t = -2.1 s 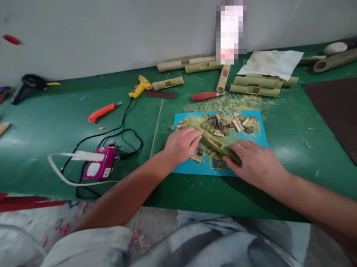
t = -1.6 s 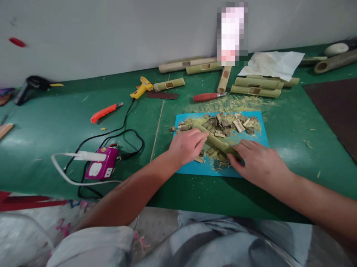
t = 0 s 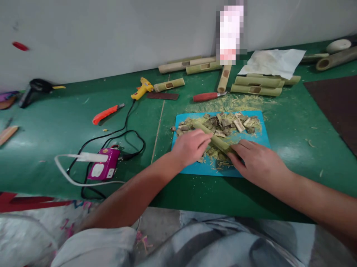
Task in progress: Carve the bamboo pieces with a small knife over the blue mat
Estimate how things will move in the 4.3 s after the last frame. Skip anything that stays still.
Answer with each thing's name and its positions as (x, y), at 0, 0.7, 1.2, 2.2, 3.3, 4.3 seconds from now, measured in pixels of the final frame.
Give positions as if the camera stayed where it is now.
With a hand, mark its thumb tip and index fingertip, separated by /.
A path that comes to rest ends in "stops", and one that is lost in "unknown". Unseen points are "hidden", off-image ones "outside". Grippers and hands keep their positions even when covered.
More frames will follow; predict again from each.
small thin knife blade: (211, 137) (198, 123) (197, 123) (204, 129) (214, 138) (224, 150)
left hand: (190, 136)/(193, 132) (180, 126)/(183, 123) (183, 128)/(185, 125) (184, 129)/(187, 127) (191, 136)/(194, 133) (201, 148)/(199, 149)
right hand: (214, 152)/(217, 155) (217, 153)/(219, 154) (215, 153)/(220, 154) (215, 153)/(220, 156) (215, 154)/(219, 156) (215, 160)/(223, 160)

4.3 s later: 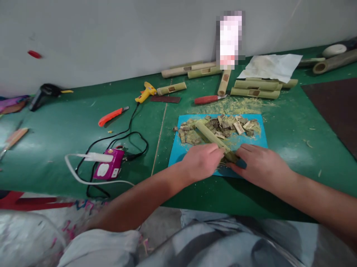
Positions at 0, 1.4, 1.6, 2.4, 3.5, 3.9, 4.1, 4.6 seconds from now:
small thin knife blade: (223, 151) (206, 128) (217, 140) (212, 135) (205, 127) (222, 147) (210, 133) (215, 138)
left hand: (201, 149)/(199, 150) (188, 132)/(190, 128) (198, 143)/(202, 141) (190, 134)/(194, 130) (190, 133)/(193, 130) (197, 143)/(201, 139) (194, 139)/(198, 136) (200, 148)/(204, 144)

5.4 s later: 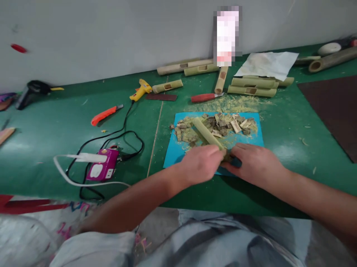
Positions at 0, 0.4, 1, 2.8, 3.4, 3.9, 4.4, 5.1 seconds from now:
small thin knife blade: (224, 152) (226, 154) (213, 139) (221, 152) (222, 151) (222, 151) (205, 132) (224, 154)
left hand: (202, 151)/(203, 151) (202, 152)/(203, 153) (195, 142)/(197, 139) (194, 146)/(197, 143) (195, 147)/(198, 145) (197, 146)/(199, 144) (194, 141)/(194, 141) (199, 148)/(199, 150)

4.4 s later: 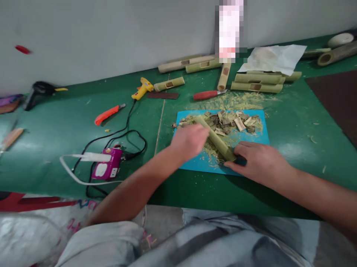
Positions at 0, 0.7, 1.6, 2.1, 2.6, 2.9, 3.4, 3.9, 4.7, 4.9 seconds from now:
small thin knife blade: (208, 131) (228, 153) (213, 137) (209, 132) (225, 151) (222, 150) (211, 134) (213, 133) (206, 127) (201, 119)
left hand: (197, 140)/(197, 140) (202, 147)/(203, 149) (189, 133)/(192, 131) (197, 145)/(200, 142) (197, 145)/(200, 143) (196, 142)/(198, 140) (191, 137)/(196, 134) (192, 135)/(196, 132) (189, 132)/(193, 129) (187, 131)/(191, 128)

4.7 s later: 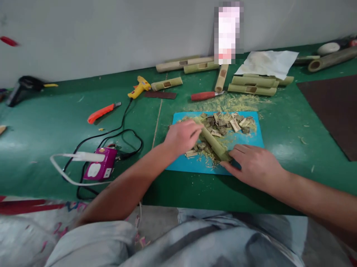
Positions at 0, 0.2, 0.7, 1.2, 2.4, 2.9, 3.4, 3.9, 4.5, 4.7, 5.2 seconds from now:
small thin knife blade: (202, 127) (197, 118) (214, 141) (202, 129) (197, 123) (198, 128) (199, 127) (201, 128) (206, 134) (218, 149) (202, 128)
left hand: (186, 132)/(189, 129) (184, 131)/(187, 128) (189, 137)/(193, 134) (185, 134)/(189, 132) (178, 126)/(183, 124) (180, 128)/(185, 129) (181, 130)/(183, 125) (189, 138)/(191, 135) (192, 142)/(193, 140) stops

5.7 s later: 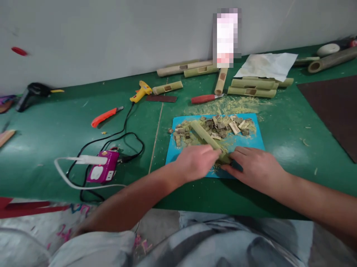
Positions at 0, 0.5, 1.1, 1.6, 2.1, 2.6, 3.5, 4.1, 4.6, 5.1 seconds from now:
small thin knife blade: (220, 152) (211, 141) (217, 149) (226, 160) (227, 160) (226, 160) (227, 156) (219, 148) (216, 146) (211, 141)
left hand: (198, 153)/(199, 149) (195, 147)/(197, 142) (203, 159)/(202, 157) (207, 165)/(209, 161) (209, 164)/(208, 162) (208, 165)/(209, 161) (208, 161)/(209, 157) (200, 153)/(203, 148) (198, 151)/(200, 147) (193, 146)/(195, 142)
right hand: (208, 164)/(217, 164) (209, 163)/(217, 163) (209, 164)/(217, 164) (211, 162)/(217, 160) (211, 162)/(216, 161) (212, 162)/(216, 161) (211, 162)/(217, 161) (210, 161)/(218, 157) (214, 154)/(216, 153) (208, 163)/(214, 156)

